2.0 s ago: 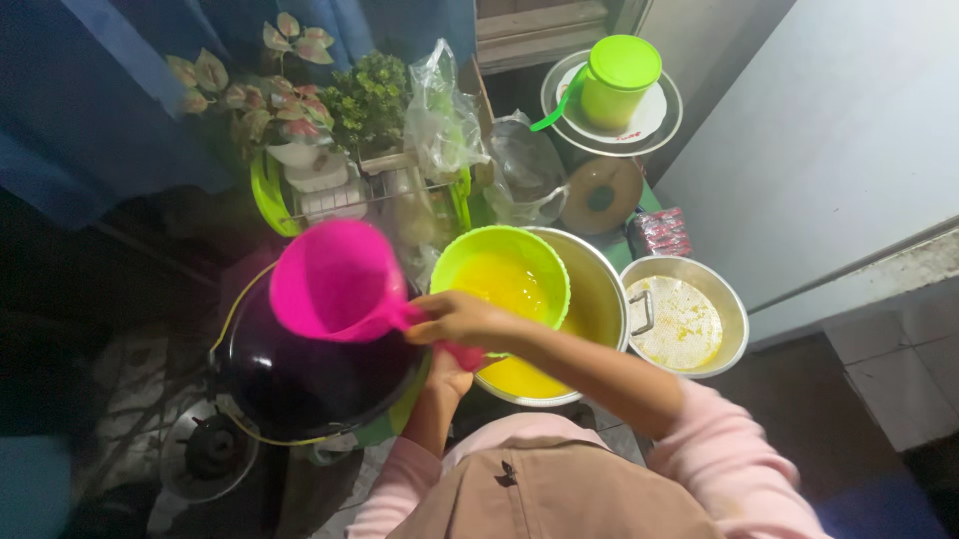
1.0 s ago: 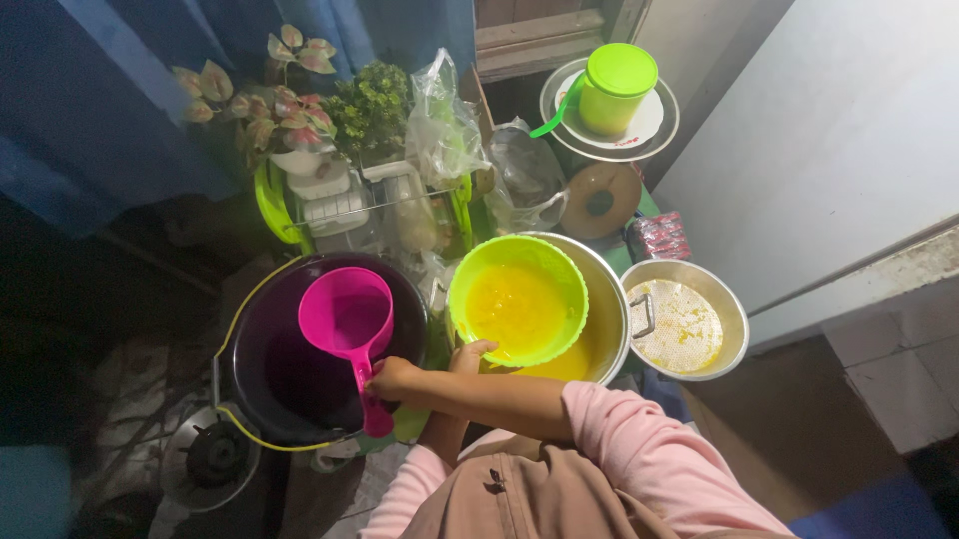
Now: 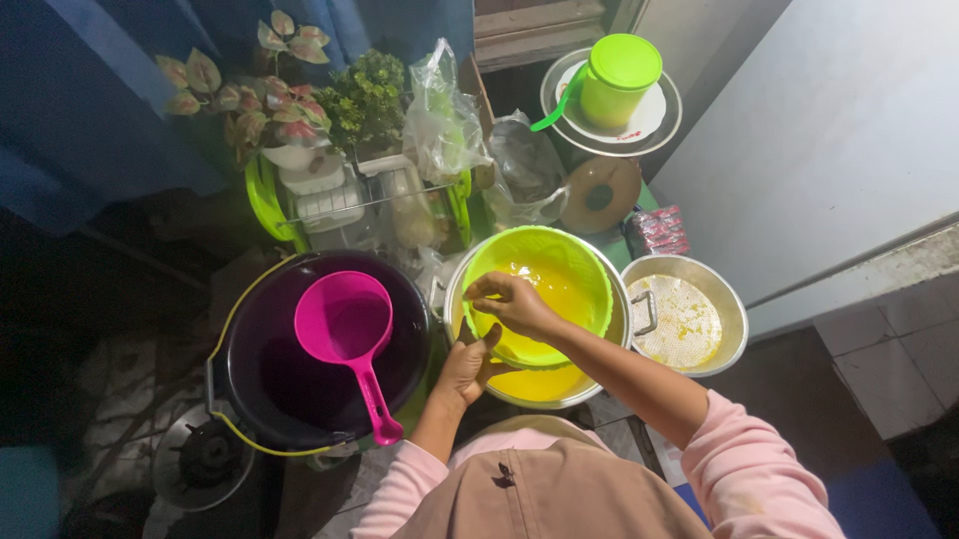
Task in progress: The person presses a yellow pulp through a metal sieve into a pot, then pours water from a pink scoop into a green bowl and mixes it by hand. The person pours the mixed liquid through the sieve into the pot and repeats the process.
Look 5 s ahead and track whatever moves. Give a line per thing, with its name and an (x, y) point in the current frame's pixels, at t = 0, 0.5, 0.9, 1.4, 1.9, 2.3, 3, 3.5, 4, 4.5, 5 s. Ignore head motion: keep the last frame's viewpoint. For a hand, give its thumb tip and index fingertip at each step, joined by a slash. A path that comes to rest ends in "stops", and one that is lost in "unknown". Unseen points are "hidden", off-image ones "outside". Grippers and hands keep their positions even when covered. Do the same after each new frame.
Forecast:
green plastic bowl: (536, 296) (530, 295) (529, 301) (533, 304) (537, 303) (533, 304) (538, 306) (528, 303) (523, 298) (526, 296) (544, 277)
left hand: (496, 326)/(496, 309) (487, 326)/(489, 309) (489, 328)/(495, 316) (490, 334)/(488, 313) (493, 333)/(492, 315) (493, 332)/(499, 320) (493, 335)/(495, 314) (488, 331)/(485, 312) (483, 325)/(493, 318) (488, 323)/(491, 308) (510, 311)/(511, 301)
right hand: (477, 304)/(471, 294) (539, 358)/(538, 352) (589, 327)/(583, 326) (522, 330)/(495, 310) (552, 354)/(540, 350) (509, 313)/(494, 301) (498, 318)/(492, 312) (539, 314)/(535, 290) (512, 348)/(500, 344) (538, 314)/(519, 293) (552, 337)/(533, 338)

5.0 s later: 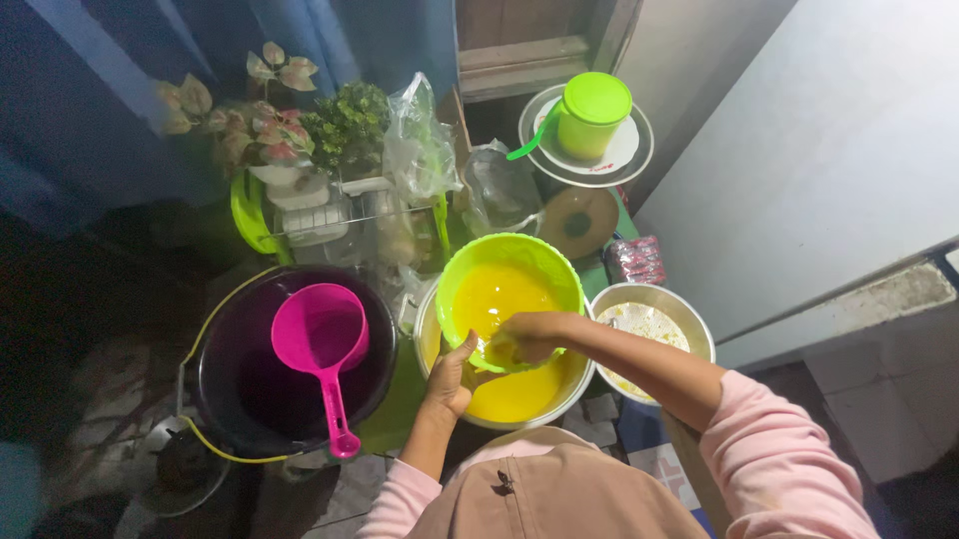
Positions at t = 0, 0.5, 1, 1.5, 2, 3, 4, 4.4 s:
right hand: (521, 360)/(502, 361) (516, 327)/(487, 298) (516, 350)/(501, 349) (513, 322)/(488, 290) (498, 345)/(485, 342) (507, 340)/(490, 337) (528, 295)/(512, 293) (550, 273)/(542, 271)

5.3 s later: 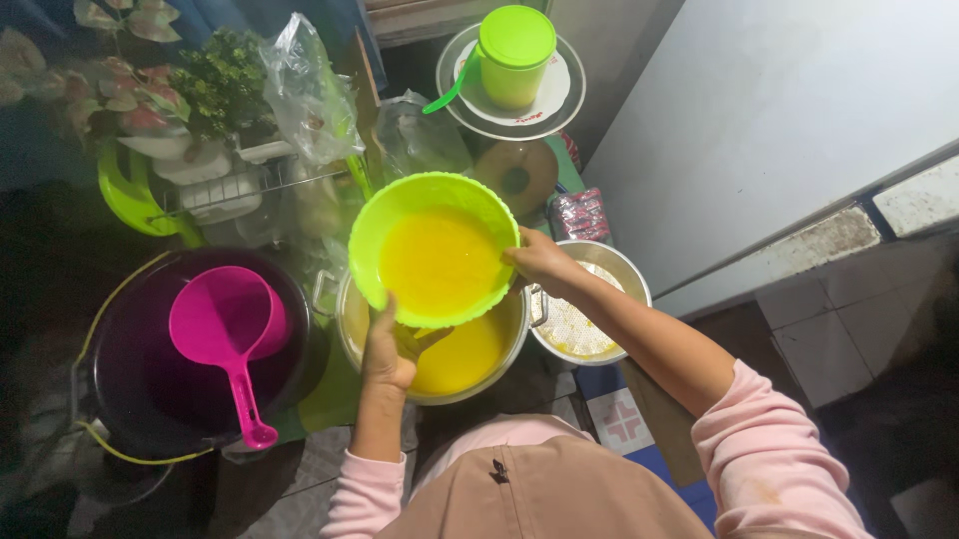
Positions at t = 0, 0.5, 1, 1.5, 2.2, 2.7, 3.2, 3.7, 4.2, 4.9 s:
green plastic bowl: (435, 250) (452, 231) (522, 235) (556, 239) (569, 229) (499, 225) (482, 201) stops
round metal sieve: (586, 305) (586, 305) (600, 305) (610, 298) (598, 305) (444, 300) (416, 284) (425, 288) (415, 282) (413, 282)
left hand: (391, 290)/(405, 276) (506, 363)/(500, 338) (566, 334)/(557, 341) (575, 331)/(552, 313) (549, 342)/(533, 312) (415, 344)/(415, 330) (382, 320)/(387, 310) (383, 320)/(389, 308) (374, 311)/(382, 299) (369, 307)/(379, 295)
right hand: (503, 253)/(493, 241) (529, 248)/(519, 233) (600, 249)/(583, 240) (634, 245)/(616, 234) (650, 237)/(629, 223) (570, 229)/(557, 224) (548, 216)/(533, 202) (551, 207)/(538, 188) (549, 199)/(534, 177) (550, 202)/(536, 177)

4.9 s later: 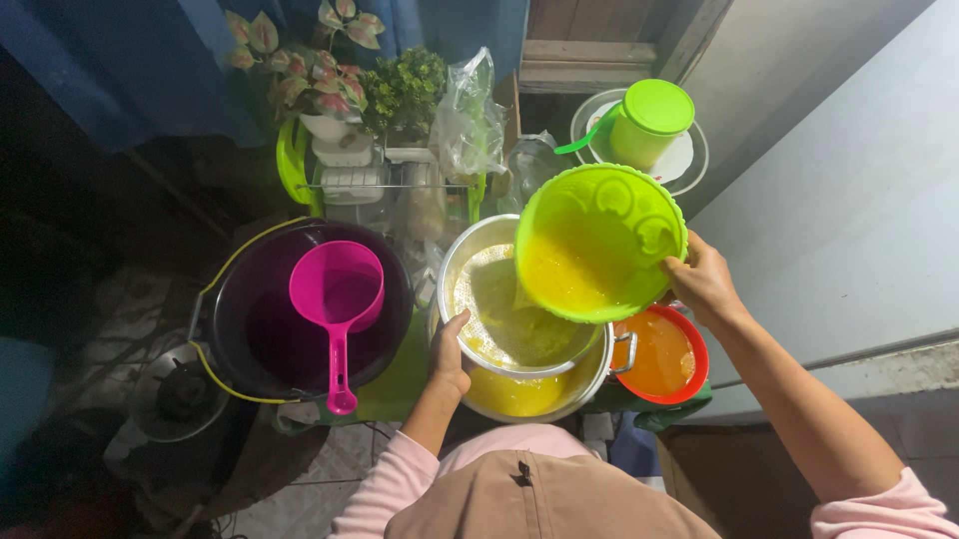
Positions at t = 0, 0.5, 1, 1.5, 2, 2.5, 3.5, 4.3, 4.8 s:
green plastic bowl: (601, 243) (598, 244) (585, 255) (588, 258) (586, 257) (590, 261) (592, 261) (559, 261) (551, 259)
round metal sieve: (518, 298) (518, 297) (511, 306) (514, 302) (515, 305) (517, 305) (517, 310) (484, 314) (479, 316)
left hand: (465, 311)/(472, 305) (465, 311)/(471, 303) (462, 312)/(471, 305) (464, 310)/(473, 301) (465, 310)/(473, 303) (466, 313)/(473, 303) (467, 314)/(473, 307) (434, 324)/(443, 313) (430, 324)/(437, 312)
right hand: (667, 259)/(657, 235) (666, 259)/(656, 235) (657, 268)/(652, 237) (659, 274)/(656, 237) (660, 274)/(660, 233) (663, 275)/(661, 233) (666, 277)/(661, 235) (630, 269)/(632, 231) (617, 267)/(618, 225)

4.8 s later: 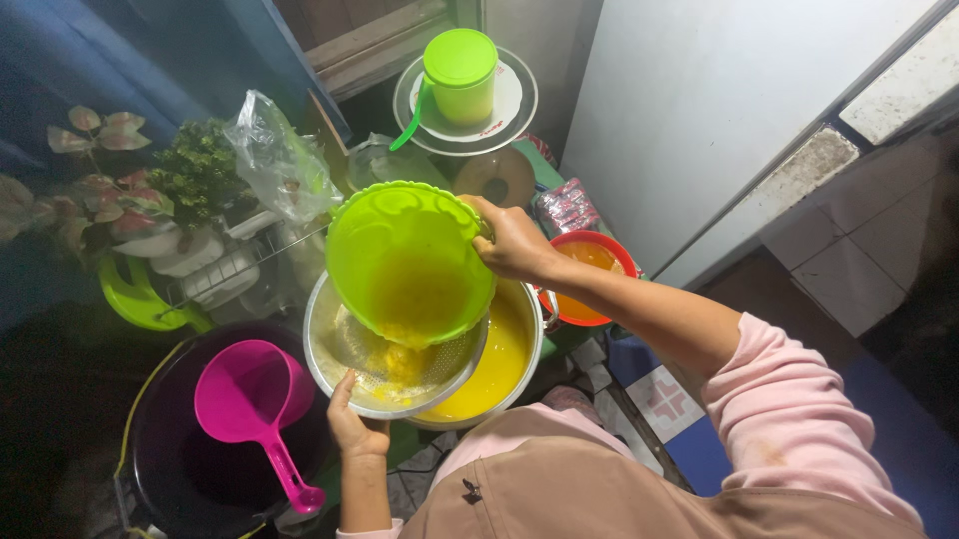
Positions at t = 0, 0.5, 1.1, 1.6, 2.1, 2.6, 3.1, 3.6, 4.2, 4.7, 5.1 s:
green plastic bowl: (411, 264) (406, 263) (402, 264) (396, 266) (393, 266) (393, 267) (393, 268) (391, 265) (393, 260) (389, 261) (394, 276)
round metal sieve: (396, 338) (396, 337) (399, 339) (399, 339) (401, 341) (402, 340) (406, 339) (410, 332) (425, 316) (425, 314) (428, 309)
left hand: (349, 375)/(356, 357) (349, 375)/(354, 357) (351, 375)/(356, 357) (350, 376)/(357, 357) (352, 377)/(360, 358) (353, 375)/(361, 356) (354, 371)/(366, 353) (360, 365)/(369, 349) (378, 348)/(387, 334) stops
right hand: (475, 238)/(455, 199) (471, 237)/(451, 196) (468, 238)/(447, 196) (463, 237)/(441, 196) (462, 240)/(437, 194) (460, 241)/(438, 195) (461, 240)/(437, 196) (461, 240)/(437, 196) (467, 242)/(439, 196) (469, 254)/(436, 215) (467, 265)/(443, 247)

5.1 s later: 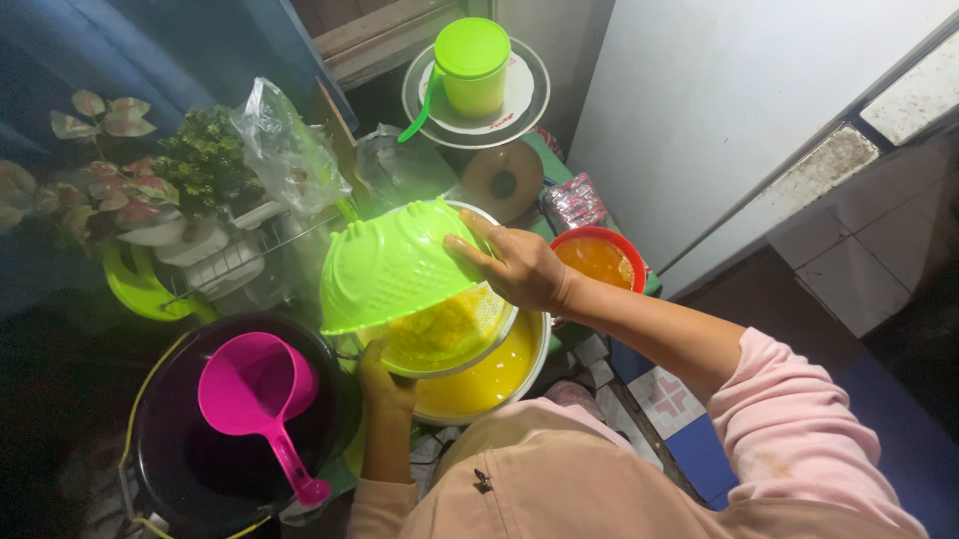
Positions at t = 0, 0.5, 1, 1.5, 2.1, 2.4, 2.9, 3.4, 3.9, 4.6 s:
green plastic bowl: (402, 266) (412, 265) (413, 256) (412, 253) (413, 252) (414, 253) (430, 211) (424, 246) (425, 259) (445, 274)
round metal sieve: (433, 301) (438, 299) (440, 300) (441, 299) (443, 298) (443, 298) (441, 307) (444, 326) (450, 336) (465, 351)
left hand: (385, 337)/(394, 324) (389, 336)/(394, 323) (389, 335)/(394, 321) (390, 335)/(393, 321) (392, 336)/(397, 322) (393, 334)/(397, 320) (390, 340)/(401, 329) (398, 344)/(404, 329) (409, 344)/(410, 330) (421, 345)/(422, 333)
right hand: (475, 257)/(452, 238) (483, 255)/(453, 236) (489, 249)/(455, 230) (485, 247)/(456, 225) (484, 246)/(455, 225) (485, 245)/(455, 225) (513, 220)/(503, 178) (493, 257)/(487, 249) (493, 262)/(483, 252) (506, 268)/(499, 263)

